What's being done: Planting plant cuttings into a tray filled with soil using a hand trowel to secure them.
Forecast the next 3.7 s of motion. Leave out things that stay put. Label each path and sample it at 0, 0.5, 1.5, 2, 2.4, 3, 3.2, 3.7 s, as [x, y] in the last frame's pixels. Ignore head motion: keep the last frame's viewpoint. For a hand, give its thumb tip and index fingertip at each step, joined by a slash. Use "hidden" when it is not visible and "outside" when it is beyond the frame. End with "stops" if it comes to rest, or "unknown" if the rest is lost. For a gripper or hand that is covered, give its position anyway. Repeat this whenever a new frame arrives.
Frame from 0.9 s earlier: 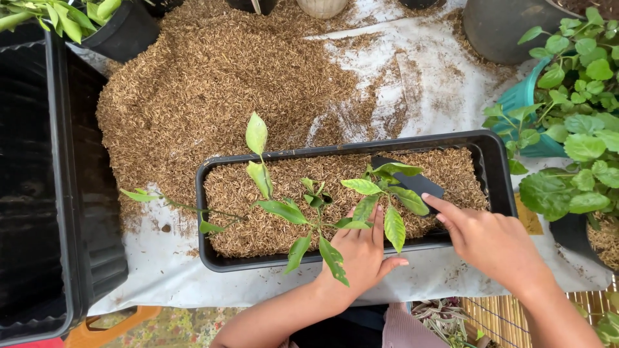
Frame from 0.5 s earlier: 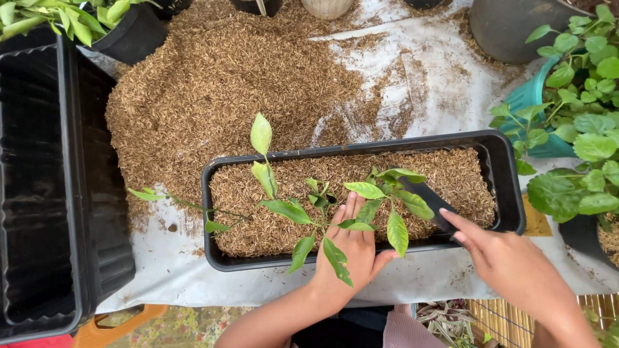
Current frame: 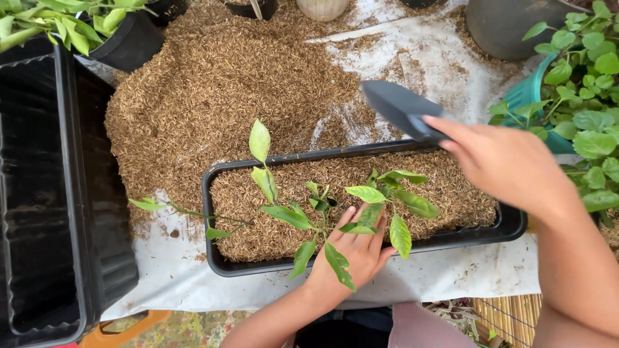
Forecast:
black hand trowel: [410, 112] [325, 116] [330, 119] stops
left hand: [397, 251]/[384, 216] [396, 255]/[391, 229] [430, 243]/[421, 203] [430, 240]/[426, 201] [431, 243]/[416, 215] [434, 240]/[417, 211] [432, 240]/[413, 215] [439, 238]/[415, 210]
right hand: [450, 146]/[429, 120] [379, 116]/[354, 102] [427, 210]/[421, 198] [429, 206]/[424, 195] [420, 209]/[412, 194] [424, 208]/[415, 194] [423, 205]/[419, 196] [429, 199]/[415, 191]

